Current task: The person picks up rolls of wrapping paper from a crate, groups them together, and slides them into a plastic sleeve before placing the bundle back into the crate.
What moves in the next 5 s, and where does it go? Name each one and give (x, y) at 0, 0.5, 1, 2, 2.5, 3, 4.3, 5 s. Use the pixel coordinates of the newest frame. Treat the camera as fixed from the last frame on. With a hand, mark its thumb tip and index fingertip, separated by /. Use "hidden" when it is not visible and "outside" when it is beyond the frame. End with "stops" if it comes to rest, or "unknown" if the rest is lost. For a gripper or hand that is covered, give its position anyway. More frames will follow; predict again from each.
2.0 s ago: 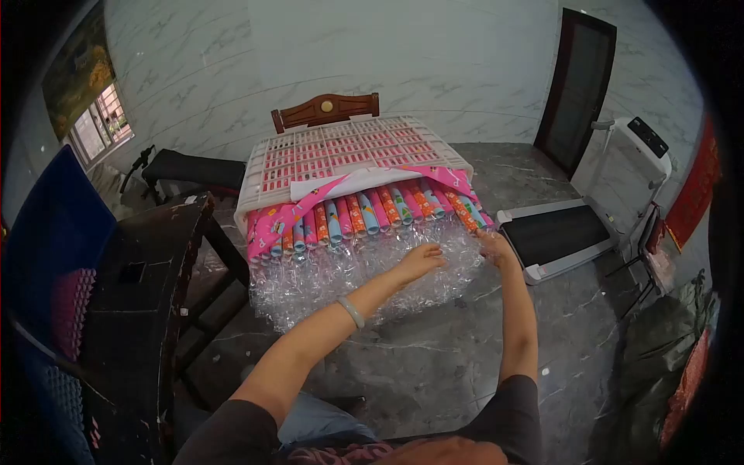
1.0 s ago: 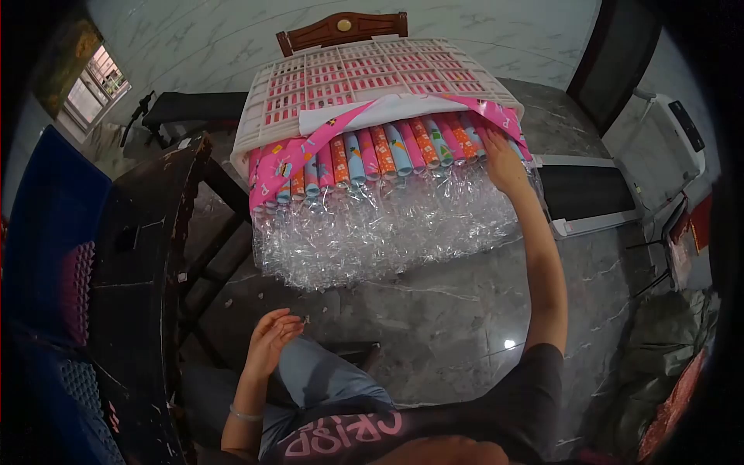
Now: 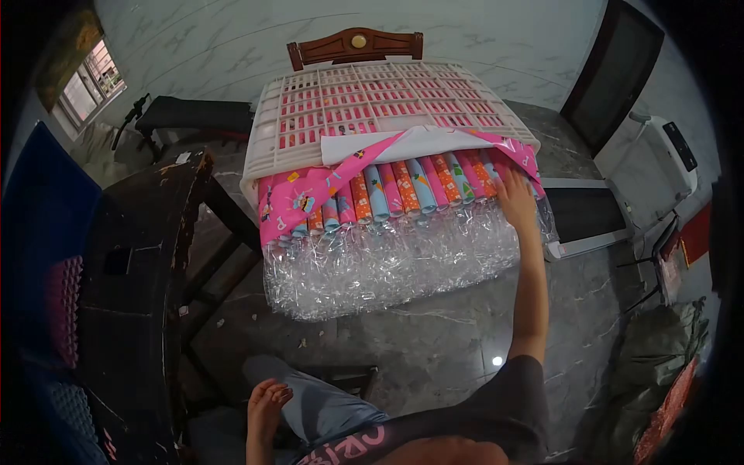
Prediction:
left hand: (267, 390)/(272, 380) (264, 396)/(270, 387) (247, 400)/(253, 390) (246, 424)/(251, 412) (242, 455)/(247, 442) outside/(254, 462) outside/(253, 462) unknown
right hand: (497, 182)/(506, 169) (549, 173)/(549, 187) (509, 186)/(510, 175) (193, 213)/(203, 211) (106, 360)/(112, 350) (113, 351)/(121, 333) (310, 224)/(326, 188) unknown

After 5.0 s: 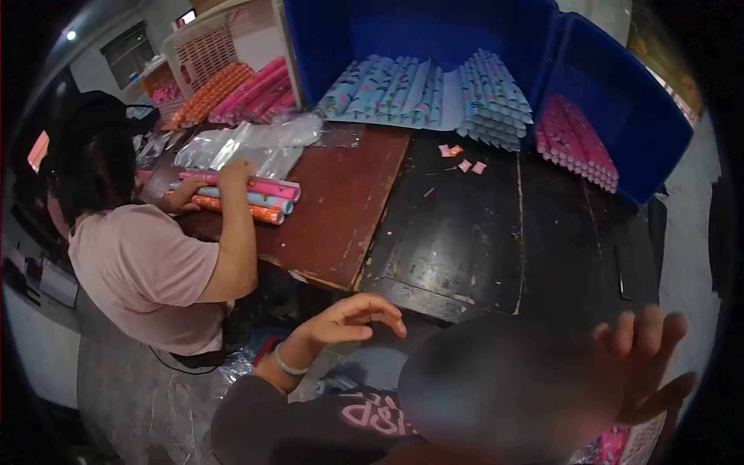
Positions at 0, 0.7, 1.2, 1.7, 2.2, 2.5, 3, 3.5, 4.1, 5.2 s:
bundle of pink, blue and orange paper rolls: (232, 194) (232, 194) (232, 194) (232, 194) (232, 194) (232, 194) (232, 194) (326, 199) (357, 221) (367, 221)
left hand: (369, 336)/(398, 315) (326, 241)/(326, 221) (364, 222)/(372, 215) (591, 262)/(579, 307) (575, 237)/(581, 233) (344, 232)/(344, 217) (347, 242)/(347, 225) (333, 285)/(335, 275) (369, 247)/(355, 197) (329, 236)/(338, 201)
right hand: (676, 383)/(659, 307) (610, 338)/(563, 406) (628, 354)/(598, 378) (653, 353)/(642, 370) (667, 333)/(654, 343) (676, 297)/(674, 304) (578, 268)/(555, 232) (334, 227)/(345, 170) (383, 252)/(391, 210) (424, 268)/(432, 223)

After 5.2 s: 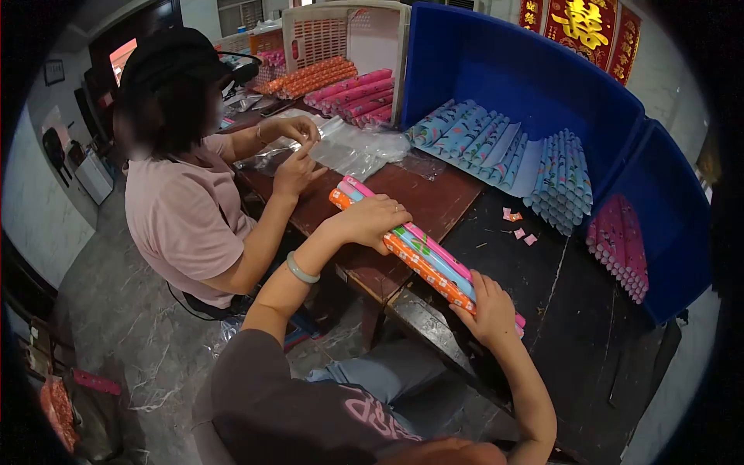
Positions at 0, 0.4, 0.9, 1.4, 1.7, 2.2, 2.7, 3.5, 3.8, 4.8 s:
bundle of pink, blue and orange paper rolls: (418, 250) (402, 243) (406, 245) (402, 244) (399, 244) (398, 242) (398, 240) (401, 244) (412, 252) (469, 302)
clear plastic sleeve: (285, 151) (285, 151) (285, 151) (285, 151) (285, 151) (285, 151) (285, 151) (285, 151) (285, 151) (418, 254)
left hand: (386, 249)/(407, 223) (366, 240)/(386, 215) (368, 239)/(386, 214) (366, 238)/(385, 214) (366, 239)/(385, 215) (363, 236)/(381, 212) (360, 237)/(377, 212) (372, 246)/(385, 222) (382, 253)/(394, 229) (406, 279)/(435, 253)
right hand: (455, 308)/(477, 272) (437, 297)/(455, 261) (435, 296)/(455, 259) (435, 295)/(454, 259) (435, 296)/(454, 258) (436, 295)/(455, 257) (435, 296)/(455, 256) (448, 298)/(464, 259) (456, 306)/(475, 267) (504, 364)/(525, 324)

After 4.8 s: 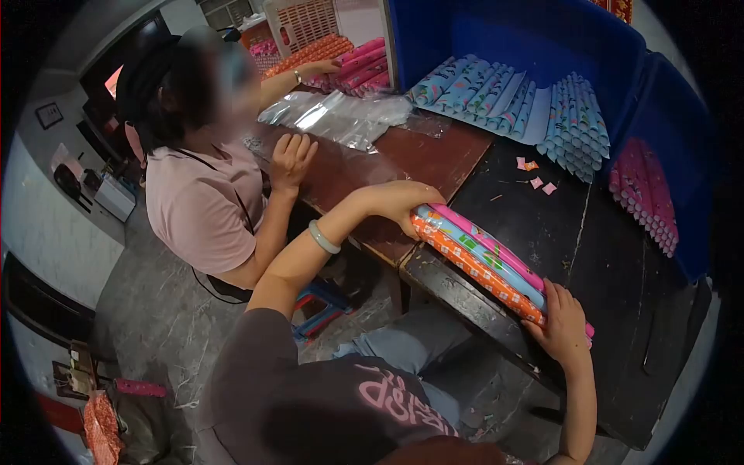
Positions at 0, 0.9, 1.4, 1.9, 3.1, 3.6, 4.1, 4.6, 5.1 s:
bundle of pink, blue and orange paper rolls: (482, 258) (489, 261) (498, 278) (497, 302) (517, 312) (527, 311) (503, 304) (492, 294) (493, 294)
clear plastic sleeve: (401, 205) (446, 221) (464, 241) (556, 305) (588, 337) (614, 342) (582, 316) (538, 290) (542, 290)
left hand: (417, 239)/(444, 210) (493, 301)/(521, 270) (474, 290)/(492, 252) (487, 331)/(530, 302) (492, 329)/(538, 291) (491, 332)/(539, 287) (510, 309)/(526, 268) stops
right hand: (529, 325)/(549, 280) (526, 330)/(552, 284) (605, 375)/(608, 341) (551, 408)/(577, 382) (579, 446)/(582, 428) (600, 424)/(590, 405) (558, 401)/(555, 394) (561, 391)/(556, 396) (556, 390)/(550, 398)

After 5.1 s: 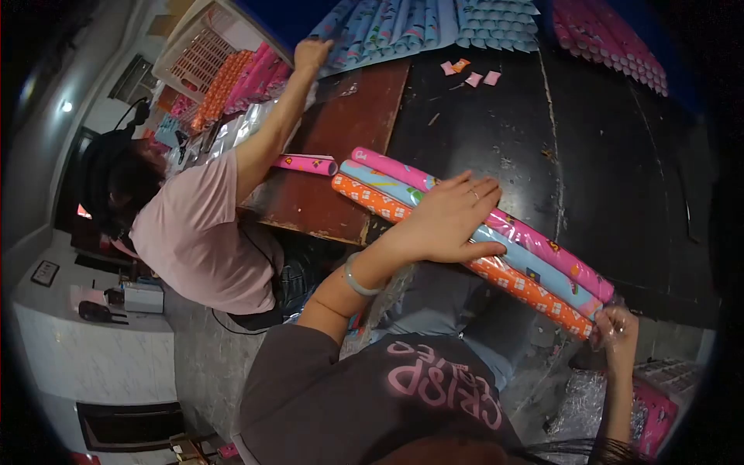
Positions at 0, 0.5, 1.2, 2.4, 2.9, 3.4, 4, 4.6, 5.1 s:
bundle of pink, blue and orange paper rolls: (477, 235) (480, 238) (489, 242) (467, 228) (481, 245) (501, 253) (494, 261) (484, 293) (530, 362)
clear plastic sleeve: (491, 244) (494, 247) (505, 251) (484, 237) (500, 260) (523, 267) (506, 273) (495, 311) (522, 382)
left hand: (500, 251)/(497, 192) (501, 249)/(499, 192) (498, 245)/(499, 187) (499, 250)/(493, 187) (492, 254)/(499, 195) (488, 251)/(501, 185) (481, 259)/(495, 199) (464, 280)/(493, 235) (524, 364)/(555, 352)
right hand: (597, 316)/(594, 325) (582, 341)/(585, 332) (602, 311)/(599, 319) (610, 290)/(608, 301) (642, 355)/(641, 330) (644, 378)/(665, 349) (600, 387)/(611, 314) (508, 391)/(503, 389) (465, 458)/(470, 448)

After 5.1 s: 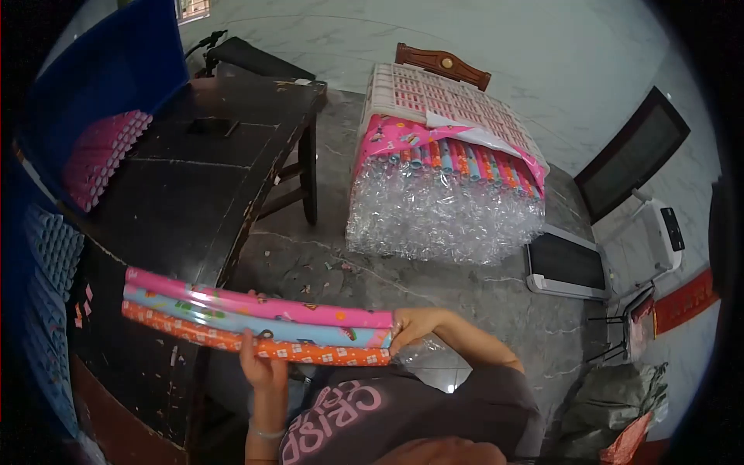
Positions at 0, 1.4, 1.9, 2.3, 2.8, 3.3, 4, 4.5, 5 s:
bundle of pink, blue and orange paper rolls: (258, 323) (387, 166) (389, 157) (388, 157) hidden hidden hidden hidden hidden
clear plastic sleeve: (281, 328) (386, 177) (387, 169) (386, 167) hidden hidden hidden hidden hidden
left hand: (249, 332)/(252, 298) (382, 182)/(383, 182) (385, 161)/(380, 168) (378, 156)/(373, 165) (367, 211)/(366, 209) (205, 408)/(193, 385) (146, 458)/(140, 457) stops
right hand: (393, 358)/(383, 356) (376, 193)/(380, 208) (397, 177)/(397, 182) (400, 156)/(406, 155) (408, 152)/(410, 152) (261, 145)/(219, 221) (156, 459)/outside (49, 367)/(42, 362) (57, 351)/(51, 344)

